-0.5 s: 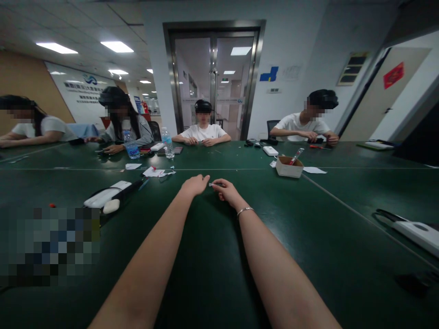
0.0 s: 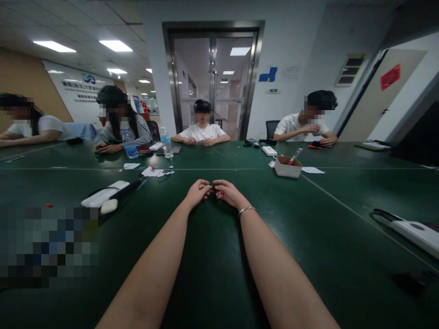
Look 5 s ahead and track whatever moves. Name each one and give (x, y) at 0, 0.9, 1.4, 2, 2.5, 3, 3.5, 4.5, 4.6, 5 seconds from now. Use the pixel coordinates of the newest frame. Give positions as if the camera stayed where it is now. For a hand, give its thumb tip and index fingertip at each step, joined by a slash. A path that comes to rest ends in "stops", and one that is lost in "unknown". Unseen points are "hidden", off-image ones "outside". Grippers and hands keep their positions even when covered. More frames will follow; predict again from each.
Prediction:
left hand: (211, 186)/(209, 185) (211, 187)/(210, 186) (209, 183)/(208, 190) (206, 182)/(205, 193) (208, 186)/(206, 183) stops

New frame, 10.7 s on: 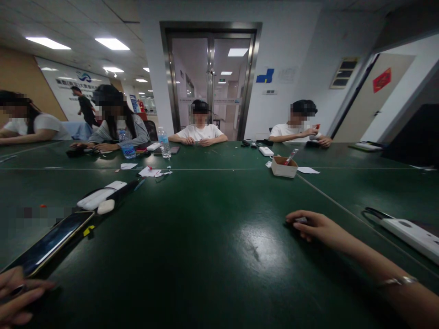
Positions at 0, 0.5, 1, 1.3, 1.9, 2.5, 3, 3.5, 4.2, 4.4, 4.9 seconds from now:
small black USB drive: (300, 220) (222, 189) (215, 188) (216, 188) (212, 188) (212, 187) (212, 187) (212, 188) (203, 195) (204, 194) (211, 186)
right hand: (293, 224)/(286, 219) (216, 196)/(214, 194) (208, 194)/(209, 191) (209, 196)/(210, 193) (212, 193)/(210, 189) (215, 188)/(214, 184) (215, 186)/(215, 184) (214, 188)/(214, 186) (207, 196)/(206, 193) (208, 194)/(207, 191) (212, 183)/(213, 184)

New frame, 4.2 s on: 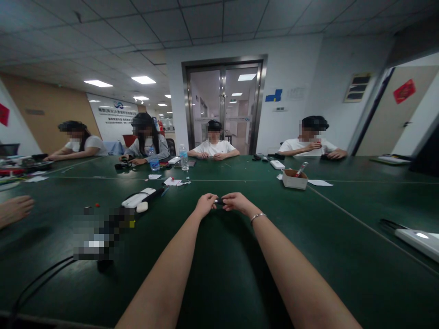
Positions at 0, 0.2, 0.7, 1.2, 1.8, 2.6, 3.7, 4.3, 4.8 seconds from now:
small black USB drive: (219, 201) (220, 200) (226, 193) stops
left hand: (217, 196)/(218, 198) (217, 194)/(219, 196) (222, 191)/(223, 190) stops
right hand: (223, 202)/(222, 199) (223, 200)/(222, 197) (227, 191)/(228, 192) stops

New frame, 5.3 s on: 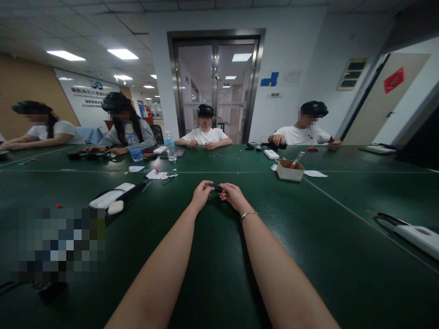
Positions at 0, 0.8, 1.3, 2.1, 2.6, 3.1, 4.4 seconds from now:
left hand: (211, 187)/(213, 184) (210, 185)/(214, 185) (211, 184)/(215, 186) (212, 184)/(214, 186) (210, 187)/(213, 184) (210, 183)/(212, 185) (197, 206)/(195, 199)
right hand: (219, 184)/(220, 187) (219, 184)/(220, 187) (219, 185)/(220, 187) (220, 185)/(220, 186) (219, 185)/(220, 187) (218, 187)/(218, 186) (220, 196)/(225, 190)

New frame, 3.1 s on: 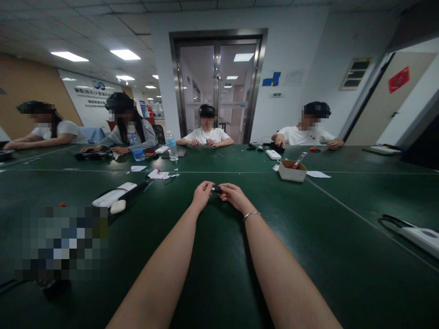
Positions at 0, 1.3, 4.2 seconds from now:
left hand: (212, 184)/(214, 185) (199, 207)/(197, 199) (215, 189)/(216, 189)

